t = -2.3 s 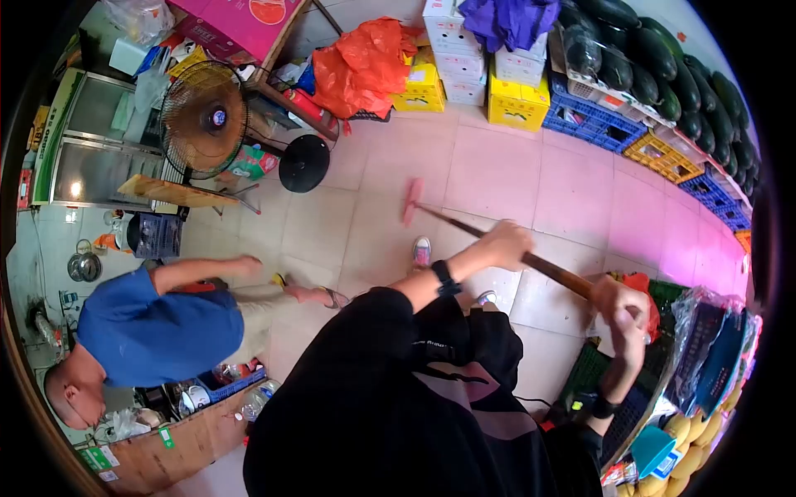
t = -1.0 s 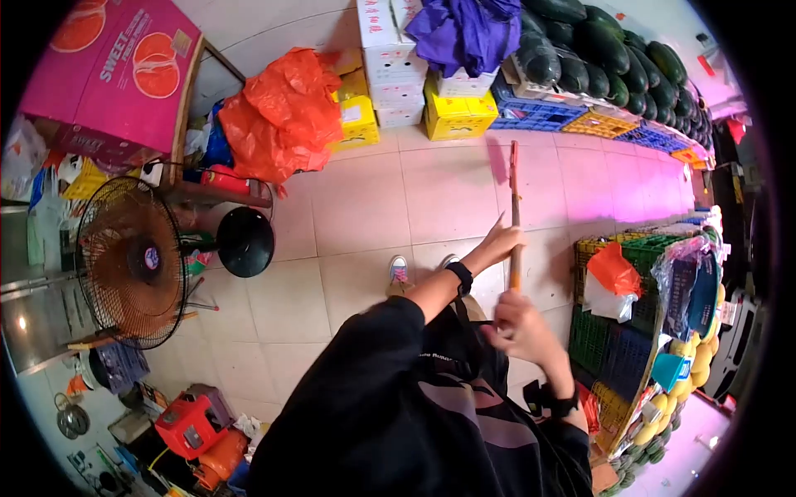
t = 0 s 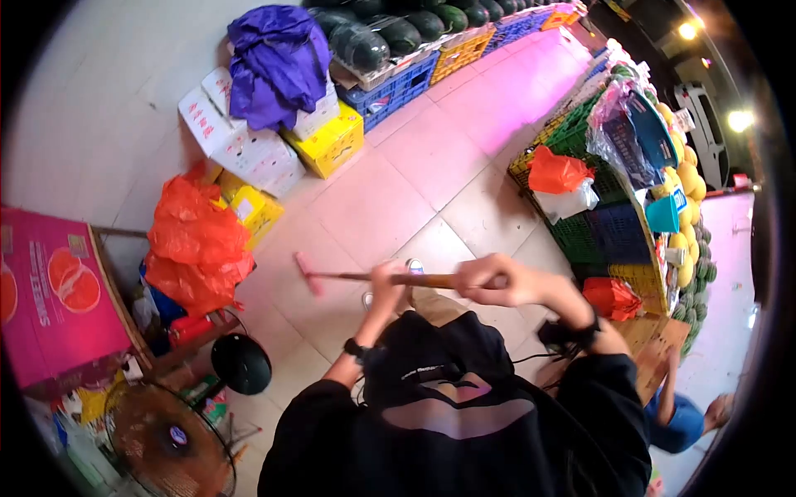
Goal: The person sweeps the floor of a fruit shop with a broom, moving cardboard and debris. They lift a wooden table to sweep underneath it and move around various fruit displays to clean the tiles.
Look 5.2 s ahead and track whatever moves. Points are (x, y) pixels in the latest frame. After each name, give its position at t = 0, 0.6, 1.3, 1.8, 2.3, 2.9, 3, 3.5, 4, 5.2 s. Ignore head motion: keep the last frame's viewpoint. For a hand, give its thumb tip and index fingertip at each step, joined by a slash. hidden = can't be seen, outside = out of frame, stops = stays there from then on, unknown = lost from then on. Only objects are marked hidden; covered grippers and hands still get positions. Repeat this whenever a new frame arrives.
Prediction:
wooden-handled broom with pink head: (371, 277) (527, 144) (542, 207) (571, 396) (584, 446) (600, 440) (599, 444) (560, 448) (555, 434) (537, 460)
left hand: (401, 278)/(401, 274) (504, 163)/(506, 158) (505, 215)/(503, 213) (530, 381)/(535, 371) (556, 442)/(559, 443) (588, 452)/(601, 448) (588, 454)/(595, 451) (569, 473)/(568, 469) outside outside
right hand: (466, 302)/(474, 305) (503, 200)/(504, 200) (585, 255)/(581, 263) (573, 466)/(568, 470) (588, 455)/(586, 463) (587, 439)/(589, 438) (586, 440)/(588, 438) (536, 437)/(537, 432) (521, 427)/(525, 427) (508, 434)/(512, 433)

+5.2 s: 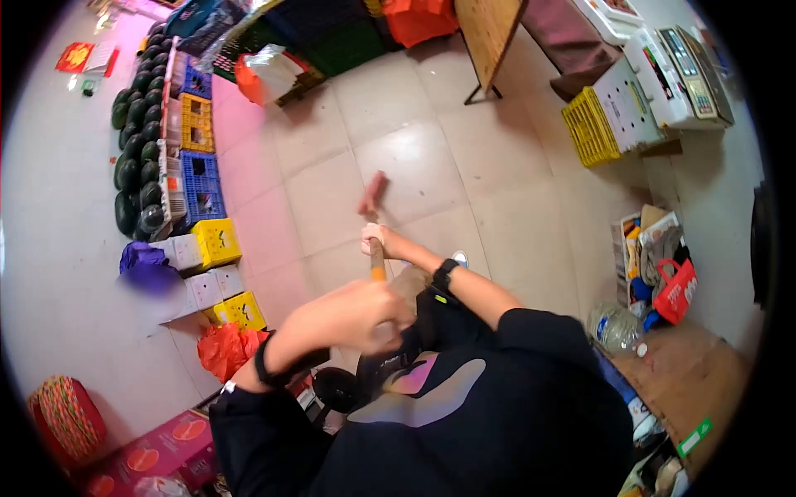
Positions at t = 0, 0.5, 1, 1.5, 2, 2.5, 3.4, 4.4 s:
wooden-handled broom with pink head: (376, 246) (378, 233) (313, 183) (218, 158) (267, 79) (279, 83) (274, 52) (190, 123)
left hand: (380, 335)/(369, 327) (287, 318)/(265, 322) (244, 200)/(236, 198) (198, 192)/(191, 190) (202, 105)/(194, 113) (216, 95)/(208, 99) (219, 61)/(219, 65) (158, 135)/(153, 138)
right hand: (365, 252)/(371, 246) (400, 243)/(404, 235) (356, 198)/(360, 194) (241, 165)/(246, 161) (304, 98)/(310, 95) (308, 111)/(313, 108) (311, 65)/(315, 58) (217, 132)/(220, 131)

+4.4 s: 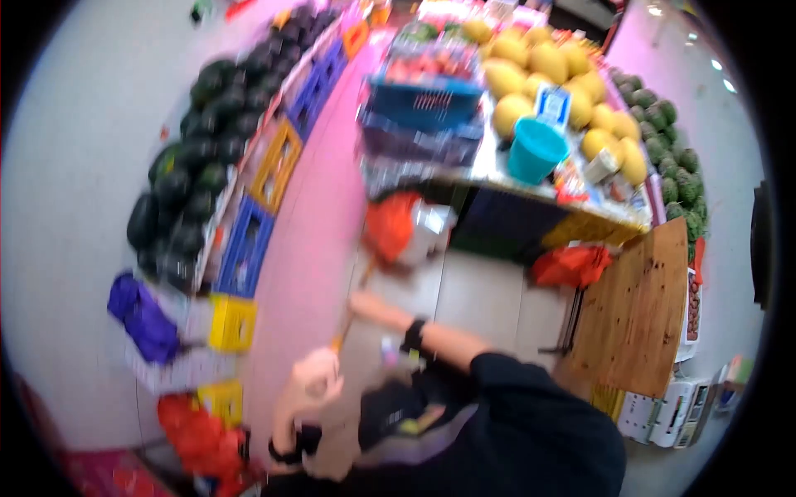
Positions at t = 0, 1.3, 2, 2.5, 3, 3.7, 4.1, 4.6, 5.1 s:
wooden-handled broom with pink head: (348, 314) (399, 316) (328, 276) (285, 307) (298, 291) (282, 130) (235, 181) (219, 274) (240, 175)
left hand: (338, 381)/(327, 383) (461, 391)/(451, 383) (353, 329)/(343, 326) (313, 308)/(299, 299) (318, 313)/(315, 308) (317, 130)/(315, 135) (282, 168)/(283, 169) (246, 288)/(245, 290) (269, 183)/(270, 186)
right hand: (352, 311)/(356, 311) (385, 316)/(393, 317) (332, 272)/(336, 271) (277, 300)/(282, 293) (286, 253)/(292, 245) (276, 147)/(275, 136) (227, 83)/(244, 84) (212, 233)/(216, 226) (231, 125)/(242, 118)

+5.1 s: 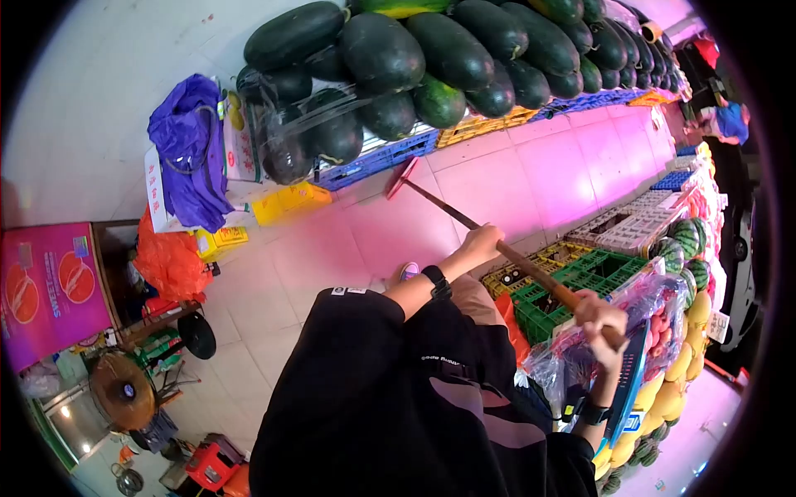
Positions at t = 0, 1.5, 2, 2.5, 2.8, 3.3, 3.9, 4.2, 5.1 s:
wooden-handled broom with pink head: (496, 245) (643, 158) (691, 140) (662, 158) (697, 166) (718, 167) (706, 175) (711, 158) (698, 120)
left hand: (497, 247)/(493, 247) (609, 177)/(607, 175) (678, 149)/(676, 149) (625, 163)/(623, 166) (673, 167)/(672, 166) (698, 175)/(696, 172) (681, 184)/(681, 181) (697, 163)/(696, 165) (688, 136)/(686, 135)
right hand: (586, 328)/(597, 336) (705, 177)/(707, 180) (712, 158)/(714, 159) (707, 172)/(708, 173) (725, 182)/(727, 184) (750, 195)/(748, 199) (736, 178)/(736, 188) (726, 160)/(728, 164) (729, 126)/(729, 133)

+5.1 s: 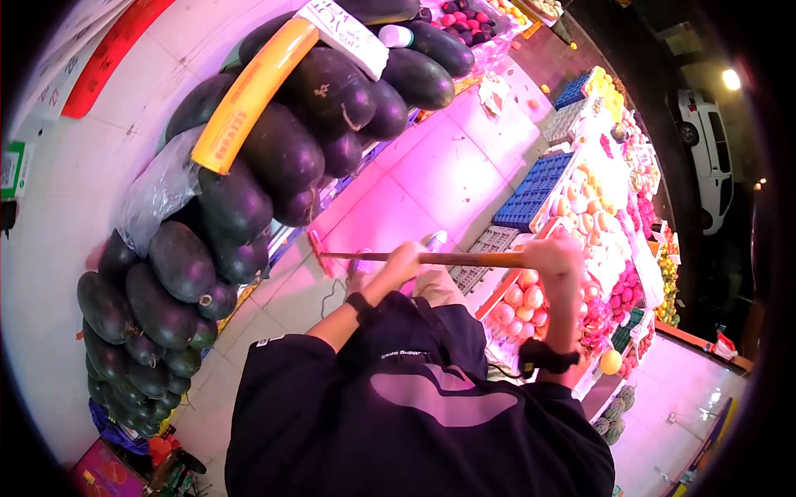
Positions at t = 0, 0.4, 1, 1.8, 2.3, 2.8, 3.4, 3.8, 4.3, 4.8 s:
wooden-handled broom with pink head: (425, 258) (570, 185) (604, 118) (587, 83) (613, 69) (617, 75) (645, 91) (633, 147) (486, 267) (337, 450)
left hand: (434, 265)/(429, 263) (547, 204)/(539, 202) (589, 140)/(585, 138) (579, 108)/(575, 103) (601, 89)/(597, 88) (596, 85)/(596, 86) (619, 106)/(620, 105) (582, 146)/(585, 152) (435, 242)/(438, 252) (319, 395)/(324, 401)
right hand: (565, 243)/(563, 270) (655, 190)/(658, 211) (691, 136)/(688, 148) (645, 74)/(648, 80) (666, 71)/(667, 76) (658, 78)/(661, 85) (680, 89)/(686, 101) (680, 127)/(682, 134) (598, 218)/(578, 206) (400, 491)/(379, 492)

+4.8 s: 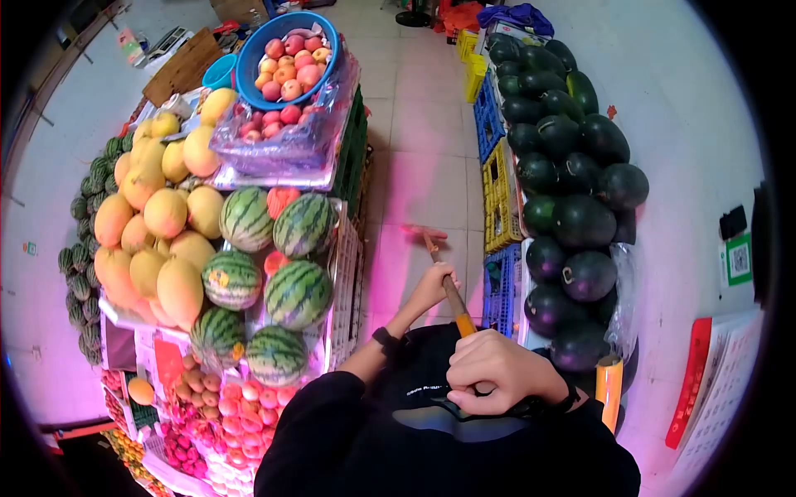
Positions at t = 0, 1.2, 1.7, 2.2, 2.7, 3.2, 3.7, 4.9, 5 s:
wooden-handled broom with pink head: (448, 283) (400, 23) (410, 50) (453, 53) (432, 84) (451, 142) (431, 85) (433, 139) (439, 164)
left hand: (459, 286)/(449, 282) (421, 41)/(415, 41) (430, 23)/(433, 23) (469, 1)/(475, 2) (441, 56)/(454, 60) (490, 87)/(508, 94) (445, 54)/(452, 61) (457, 114)/(467, 119) (475, 144)/(484, 150)
right hand: (457, 397)/(484, 385) (419, 10)/(415, 13) (413, 77)/(404, 79) (461, 95)/(456, 95) (433, 111)/(430, 110) (451, 174)/(446, 175) (433, 103)/(429, 105) (436, 154)/(432, 155) (442, 178)/(438, 179)

